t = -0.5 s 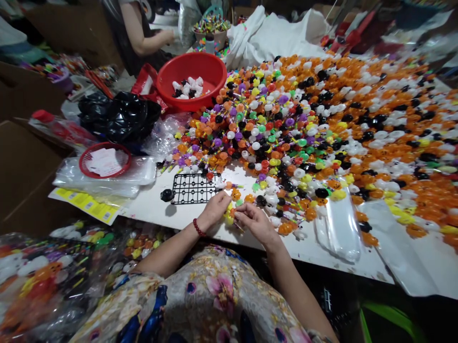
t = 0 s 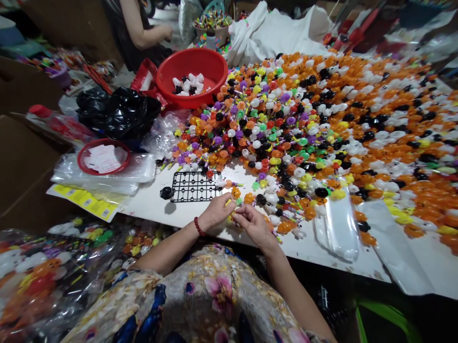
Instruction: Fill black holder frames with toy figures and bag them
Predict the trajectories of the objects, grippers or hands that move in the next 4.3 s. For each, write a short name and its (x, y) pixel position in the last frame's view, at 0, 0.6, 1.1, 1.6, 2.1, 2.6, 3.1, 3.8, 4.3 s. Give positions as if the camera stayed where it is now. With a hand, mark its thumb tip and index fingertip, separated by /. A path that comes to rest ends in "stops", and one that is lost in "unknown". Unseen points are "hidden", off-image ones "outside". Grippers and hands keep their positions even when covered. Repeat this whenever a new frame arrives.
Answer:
red toy figure on a stick: (210, 174) (211, 174) (232, 180) (257, 186) (287, 220) (316, 238) (322, 230) (298, 225) hidden
left hand: (233, 202)/(230, 207) (217, 178)/(215, 175) (207, 175)/(211, 172) (245, 165)/(249, 160) (291, 172)/(297, 174) (307, 176)/(311, 173) (321, 210)/(300, 212) (296, 209)/(279, 214) (266, 177)/(259, 179)
right hand: (231, 214)/(235, 216) (269, 187)/(268, 184) (232, 192)/(225, 178) (255, 192)/(255, 173) (281, 224)/(278, 209) (308, 241)/(306, 227) (314, 233)/(308, 220) (291, 225)/(284, 215) (298, 187)/(290, 181)

